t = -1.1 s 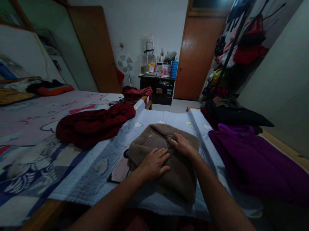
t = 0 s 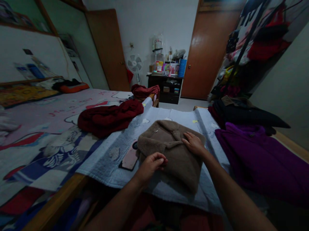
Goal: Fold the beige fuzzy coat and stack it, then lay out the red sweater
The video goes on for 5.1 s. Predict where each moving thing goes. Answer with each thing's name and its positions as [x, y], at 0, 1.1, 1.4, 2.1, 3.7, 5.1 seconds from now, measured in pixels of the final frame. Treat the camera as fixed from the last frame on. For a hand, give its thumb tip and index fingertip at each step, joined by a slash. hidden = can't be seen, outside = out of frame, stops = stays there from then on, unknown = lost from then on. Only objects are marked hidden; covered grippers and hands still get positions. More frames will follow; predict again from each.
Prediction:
beige fuzzy coat: [172, 151] [172, 152] [173, 151] [174, 153] [289, 162] [279, 160]
left hand: [165, 160]/[165, 160] [164, 165]/[167, 168] [163, 163]/[166, 161] [159, 154]/[162, 153] [258, 136]/[265, 141] [290, 135]/[285, 136]
right hand: [183, 140]/[183, 134] [180, 127]/[184, 132] [181, 127]/[182, 134] [186, 128]/[185, 130] outside [278, 141]/[279, 138]

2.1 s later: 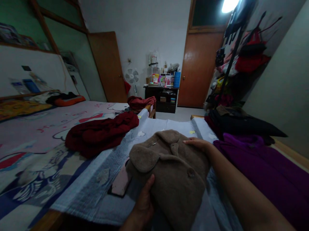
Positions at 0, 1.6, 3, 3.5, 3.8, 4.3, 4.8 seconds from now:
beige fuzzy coat: [171, 172] [296, 178] [285, 176] [277, 175] [275, 173] [256, 154] [256, 154]
left hand: [153, 175]/[158, 172] [257, 149]/[265, 155] [289, 148]/[285, 149] [290, 168]/[270, 154] [270, 155]/[262, 144] [178, 157]/[175, 149] [168, 159]/[165, 151]
right hand: [183, 142]/[182, 144] outside [279, 153]/[279, 149] [274, 157]/[274, 153] [276, 155]/[277, 153] [222, 151]/[220, 139] [180, 152]/[181, 148]

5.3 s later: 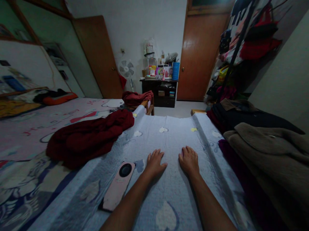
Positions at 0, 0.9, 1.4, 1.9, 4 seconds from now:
dark red sweater: [89, 137] [91, 134] [127, 140] [138, 145] [152, 155]
left hand: [164, 162]/[162, 152] [120, 133]/[122, 127] [171, 149]/[176, 145] [186, 164]/[187, 154] [158, 181]/[154, 156]
right hand: [181, 154]/[182, 149] [181, 154]/[182, 150] [181, 154]/[182, 149] [185, 153]/[183, 146] [188, 163]/[194, 149]

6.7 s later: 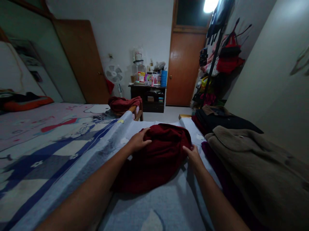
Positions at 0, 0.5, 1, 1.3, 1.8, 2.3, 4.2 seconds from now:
dark red sweater: [154, 157] [151, 157] [152, 159] [158, 159] [157, 164] [157, 165] [152, 155]
left hand: [150, 139]/[150, 128] [147, 135]/[147, 138] [152, 138]/[150, 136] [134, 133]/[133, 134] [135, 136]/[133, 137] [142, 143]/[143, 135] [129, 198]/[142, 166]
right hand: [184, 146]/[189, 141] [169, 154]/[183, 147] [171, 146]/[175, 135] [188, 138]/[185, 131] [182, 136]/[185, 136] [181, 142]/[178, 136] [187, 136]/[193, 125]

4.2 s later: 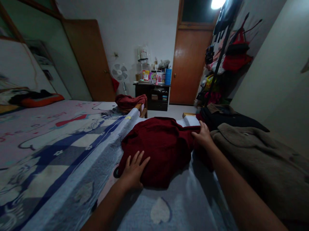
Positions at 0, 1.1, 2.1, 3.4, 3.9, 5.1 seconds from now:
left hand: [138, 185]/[149, 158] [145, 179]/[150, 161] [145, 126]/[145, 124] [154, 130]/[151, 125] [154, 141]/[156, 135] [165, 179]/[168, 164]
right hand: [192, 132]/[198, 122] [194, 132]/[194, 132] [180, 125]/[180, 122] [175, 129]/[175, 124] [178, 133]/[178, 132] [184, 143]/[184, 144]

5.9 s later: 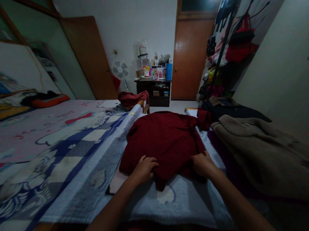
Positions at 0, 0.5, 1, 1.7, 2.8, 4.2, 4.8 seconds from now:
left hand: [151, 174]/[160, 166] [154, 153]/[155, 155] [160, 168]/[166, 160] [160, 161]/[163, 163] [162, 188]/[169, 182] [168, 193]/[172, 186] [166, 192]/[169, 192]
right hand: [194, 163]/[191, 164] [185, 172]/[180, 167] [195, 157]/[192, 156] [178, 165]/[173, 163] [177, 161]/[174, 162] [177, 191]/[174, 189] [217, 172]/[204, 161]

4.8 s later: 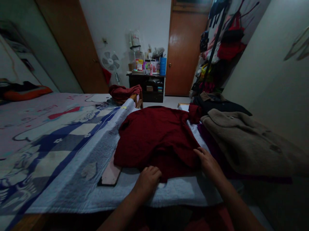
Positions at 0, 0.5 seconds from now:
left hand: [158, 179]/[160, 179] [154, 158]/[160, 150]
right hand: [203, 159]/[193, 150] [205, 162]/[200, 160]

